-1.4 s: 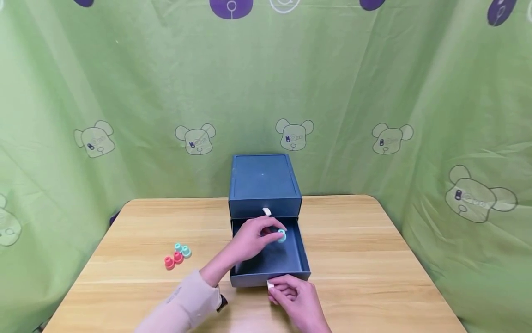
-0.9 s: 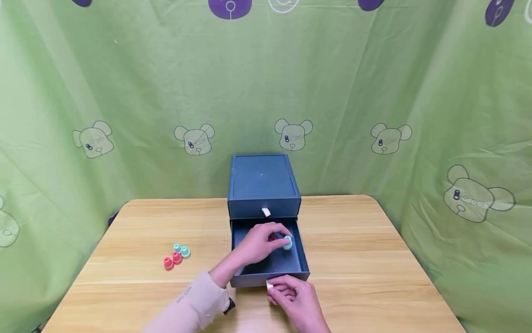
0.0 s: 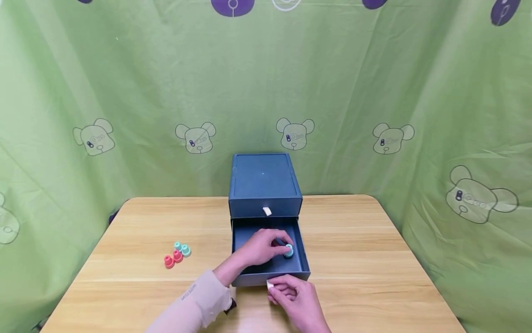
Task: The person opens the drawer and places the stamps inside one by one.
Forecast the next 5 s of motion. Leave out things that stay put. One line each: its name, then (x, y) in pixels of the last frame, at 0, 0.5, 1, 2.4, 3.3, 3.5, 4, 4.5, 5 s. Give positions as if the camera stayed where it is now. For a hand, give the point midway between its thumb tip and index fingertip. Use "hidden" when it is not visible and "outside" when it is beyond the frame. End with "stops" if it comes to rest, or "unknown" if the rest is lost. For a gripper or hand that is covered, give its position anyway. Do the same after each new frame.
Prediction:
left hand: (305, 246) (305, 248) (304, 244) (227, 229) (194, 233) (194, 235) (196, 242) stops

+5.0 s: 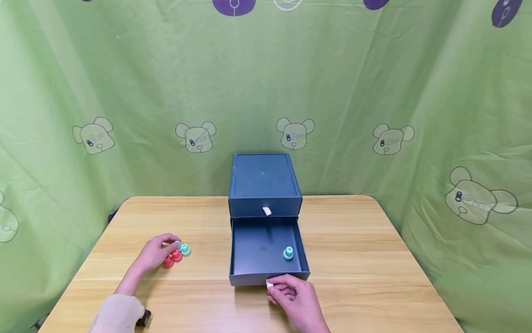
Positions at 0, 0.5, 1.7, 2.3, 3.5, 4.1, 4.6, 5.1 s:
teal stamp: (178, 244) (179, 244) (189, 232) (205, 229) (243, 231) (261, 234) (269, 237) (273, 237)
left hand: (194, 242) (193, 238) (203, 227) (220, 225) (259, 226) (277, 230) (284, 233) (288, 234)

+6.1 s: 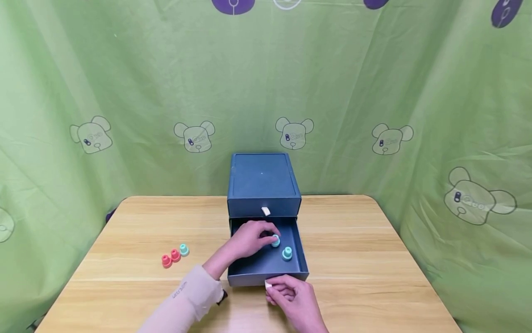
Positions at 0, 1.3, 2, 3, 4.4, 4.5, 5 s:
left hand: (291, 236) (289, 235) (265, 230) (206, 236) (203, 246) stops

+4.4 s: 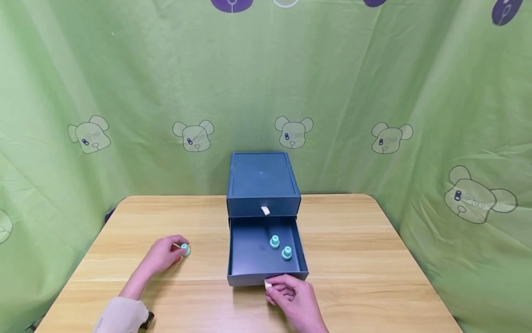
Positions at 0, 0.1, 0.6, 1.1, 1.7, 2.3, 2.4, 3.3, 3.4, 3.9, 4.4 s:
teal stamp: (185, 249) (185, 249) (186, 247) (189, 242) (196, 238) (203, 236) (205, 236) (227, 229) (230, 229) (243, 229) (254, 232)
left hand: (203, 246) (203, 246) (202, 243) (203, 238) (210, 236) (217, 234) (218, 233) (238, 226) (241, 226) (255, 227) (265, 229)

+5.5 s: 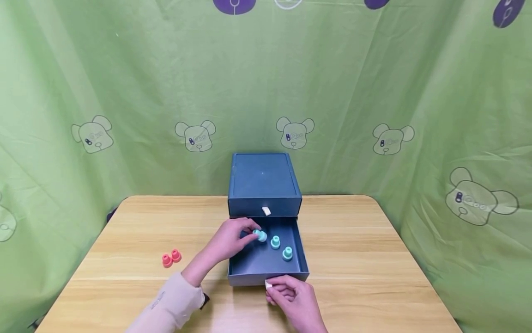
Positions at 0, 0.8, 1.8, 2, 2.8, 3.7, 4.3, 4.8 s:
left hand: (273, 233) (274, 236) (274, 239) (274, 239) (276, 235) (264, 204) (253, 189) (253, 190)

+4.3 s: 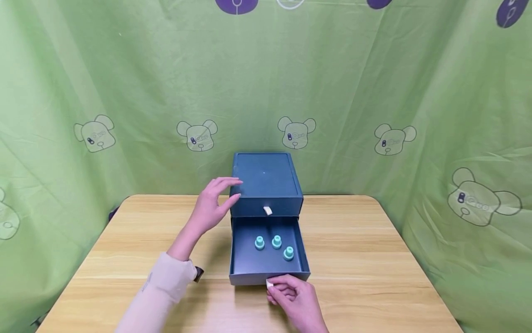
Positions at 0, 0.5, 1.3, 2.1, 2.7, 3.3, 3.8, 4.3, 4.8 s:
dark blue drawer with white pull tab: (269, 251) (269, 251) (269, 251) (268, 248) (267, 242) (266, 234) (266, 229) stops
right hand: (281, 283) (280, 282) (280, 282) (280, 279) (279, 269) (278, 257) (277, 246) (276, 238) (277, 230)

